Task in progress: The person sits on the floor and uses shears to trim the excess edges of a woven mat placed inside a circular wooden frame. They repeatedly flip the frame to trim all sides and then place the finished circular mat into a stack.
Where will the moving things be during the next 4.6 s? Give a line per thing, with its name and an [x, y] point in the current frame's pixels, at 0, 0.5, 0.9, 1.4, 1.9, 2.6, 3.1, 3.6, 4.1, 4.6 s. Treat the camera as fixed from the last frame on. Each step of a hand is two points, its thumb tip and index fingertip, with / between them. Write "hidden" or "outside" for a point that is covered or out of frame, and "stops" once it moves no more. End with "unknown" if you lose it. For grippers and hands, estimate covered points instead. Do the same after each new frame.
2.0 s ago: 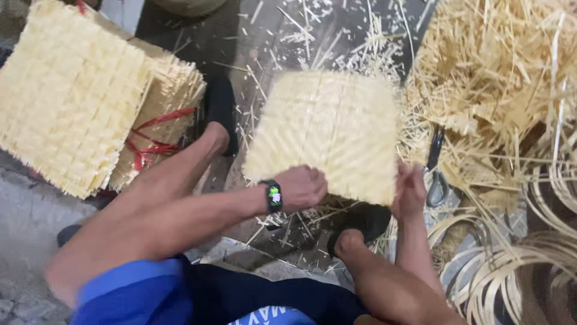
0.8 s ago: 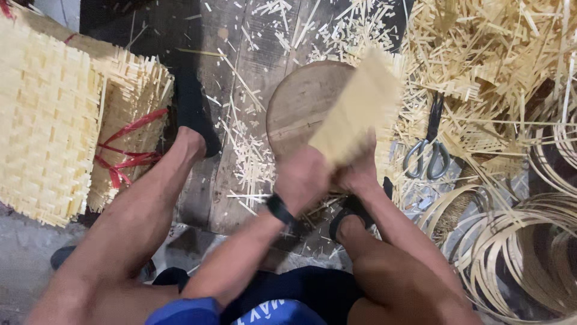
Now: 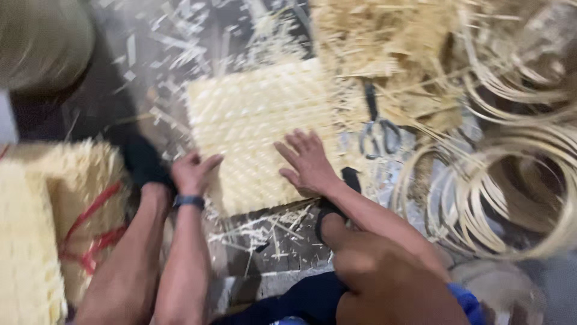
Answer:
woven bamboo mat: [263, 135] [260, 132] [258, 125] [267, 131] stops
thin bamboo hoop: hidden hidden outside outside [325, 129] [282, 131] [321, 184] [273, 114] [268, 110] [267, 132]
left hand: [219, 158]/[204, 167] [213, 152]/[200, 160] [212, 146]/[199, 151] [220, 141]/[183, 125] [201, 115]/[227, 117] [189, 125]/[198, 137] [238, 139]/[251, 156] [179, 128]/[198, 146] [180, 131]/[191, 132] [210, 150]/[205, 141]
right hand: [285, 170]/[280, 142] outside outside outside [429, 60]/[400, 48] [356, 96]/[355, 66] [291, 113]/[329, 126] [374, 85]/[351, 94] [355, 89]/[341, 91] [324, 124]/[326, 113]

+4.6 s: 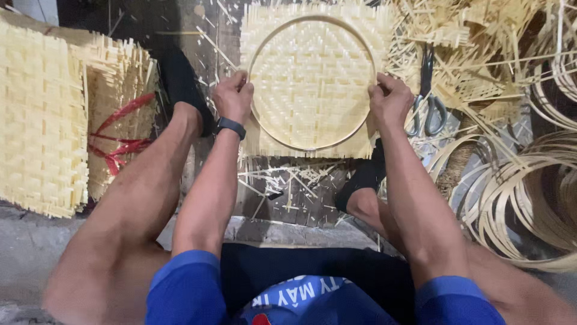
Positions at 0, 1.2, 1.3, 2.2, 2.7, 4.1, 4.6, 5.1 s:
woven bamboo mat: [313, 81] [313, 81] [313, 81] [329, 77] [320, 81] [305, 90] [307, 98] [306, 82]
thin bamboo hoop: [312, 83] [311, 86] [310, 87] [323, 88] [322, 83] [311, 88] [313, 96] [306, 84]
left hand: [248, 89]/[245, 78] [251, 92]/[248, 81] [250, 91]/[248, 81] [315, 22]/[314, 24] [314, 18]/[305, 31] [251, 63]/[249, 76] [256, 68]/[260, 77] [241, 81]/[232, 83]
right hand: [373, 88]/[378, 78] [369, 91]/[373, 87] [369, 92]/[372, 89] [290, 145]/[293, 114] [333, 16]/[333, 23] [261, 40]/[291, 45] [261, 42]/[292, 42] [409, 71]/[423, 63]

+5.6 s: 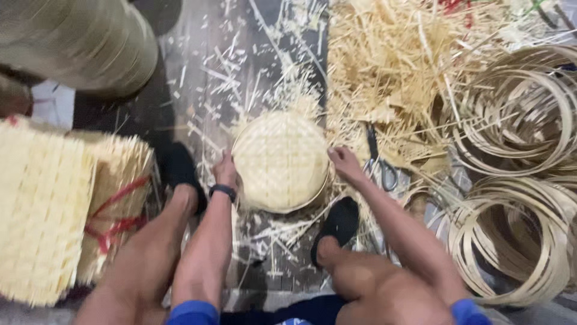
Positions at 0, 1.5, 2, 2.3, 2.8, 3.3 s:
woven bamboo mat: [280, 161] [298, 164] [299, 165] [297, 157] [295, 150] [292, 153]
thin bamboo hoop: [280, 162] [300, 165] [301, 164] [297, 159] [294, 153] [291, 153]
round wooden mold: hidden [301, 164] [301, 163] [297, 159] [295, 154] [291, 153]
metal shears: [377, 161] [377, 161] [381, 152] [373, 169] [348, 150] [348, 152]
left hand: [226, 150]/[233, 155] [284, 167]/[274, 140] [321, 151]/[295, 131] [327, 162]/[310, 128] [324, 164]/[309, 128] [313, 177]/[316, 137]
right hand: [328, 150]/[332, 151] [315, 164]/[315, 135] [378, 174]/[394, 166] [366, 186]/[371, 185] [352, 162]/[362, 159] [348, 160]/[361, 157]

